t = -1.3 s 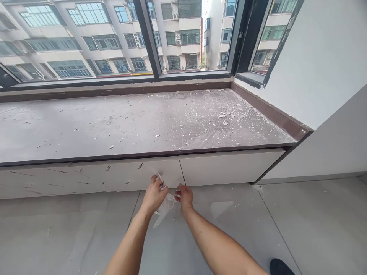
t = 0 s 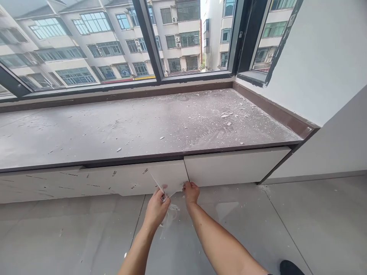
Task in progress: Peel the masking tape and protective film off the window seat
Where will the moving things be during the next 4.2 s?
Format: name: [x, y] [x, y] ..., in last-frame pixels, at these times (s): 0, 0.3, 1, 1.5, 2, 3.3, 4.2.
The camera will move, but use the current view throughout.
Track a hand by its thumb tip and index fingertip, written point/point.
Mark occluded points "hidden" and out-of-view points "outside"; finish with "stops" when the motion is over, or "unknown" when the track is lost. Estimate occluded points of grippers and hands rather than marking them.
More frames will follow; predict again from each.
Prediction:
clear protective film: [169, 208] [169, 209] [170, 209] [174, 209] [175, 205] [167, 207] [175, 200]
left hand: [167, 197]/[170, 190] [166, 198]/[171, 191] [167, 197]/[171, 189] [171, 195]/[174, 189] [171, 191]/[174, 191] [166, 191]/[169, 179] [180, 180]/[177, 181]
right hand: [188, 182]/[183, 186] [187, 185]/[188, 186] [188, 184]/[189, 184] [189, 182]/[189, 184] [189, 191]/[185, 194] [187, 188]/[184, 190] [185, 197]/[185, 199]

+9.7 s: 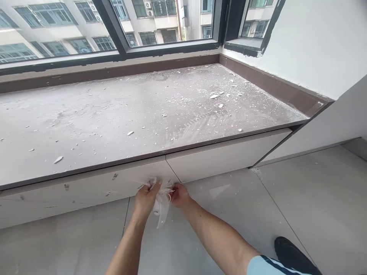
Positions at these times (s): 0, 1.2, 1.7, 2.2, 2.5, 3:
clear protective film: [162, 202] [155, 211] [155, 211] [151, 199] [158, 196] [137, 206]
white drawer: [103, 184] [100, 188] [100, 197] [84, 211] [95, 206] [98, 201]
left hand: [162, 181]/[158, 190] [155, 188]/[156, 188] [151, 191]/[154, 196] [152, 200]/[156, 198] [158, 203]/[160, 198] [133, 222]/[139, 221]

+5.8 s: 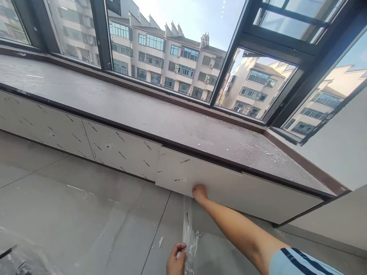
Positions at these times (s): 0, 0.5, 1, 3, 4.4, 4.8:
clear protective film: [189, 235] [191, 234] [182, 227] hidden hidden hidden
white drawer: [196, 176] [191, 183] [187, 190] [213, 162] stops
left hand: [180, 249]/[184, 246] [183, 268]/[190, 256] [183, 207]/[184, 205] [181, 168]/[175, 173] [199, 168]/[192, 170] [193, 158]/[190, 163]

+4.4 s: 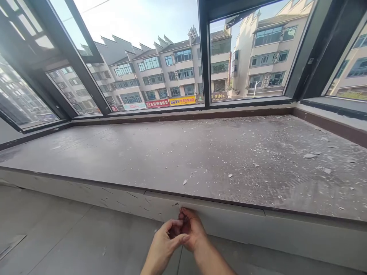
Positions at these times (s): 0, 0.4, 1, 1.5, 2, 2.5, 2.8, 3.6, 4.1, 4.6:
small clear film scrap: [177, 209] [175, 208] [175, 213] [173, 215] [172, 217] [171, 215] [168, 217] [167, 215] [163, 217] [162, 218]
left hand: [186, 230]/[182, 227] [180, 207]/[179, 215] [180, 213]/[178, 219] [172, 212]/[169, 222] [171, 211]/[168, 212] [165, 209]/[168, 215] [165, 214]/[168, 218] [159, 209]/[161, 214] [158, 206]/[158, 208] [153, 209]/[156, 213]
right hand: [182, 210]/[183, 213] [181, 215]/[183, 216] [178, 213]/[181, 215] [179, 210]/[178, 214] [173, 212]/[176, 214] [174, 207]/[174, 210] [166, 209]/[168, 211] [166, 209]/[168, 212] [163, 210]/[166, 210] [165, 206]/[164, 208]

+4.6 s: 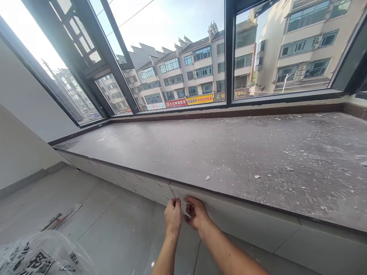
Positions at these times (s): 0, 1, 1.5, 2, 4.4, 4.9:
small clear film scrap: [183, 209] [183, 215] [187, 221] [184, 224] hidden hidden
left hand: [178, 198]/[180, 202] [180, 210]/[178, 215] [188, 222]/[186, 229] [189, 200]/[191, 198] unknown
right hand: [188, 198]/[187, 200] [186, 208]/[190, 210] [189, 213]/[190, 214] [188, 226]/[189, 229] outside outside

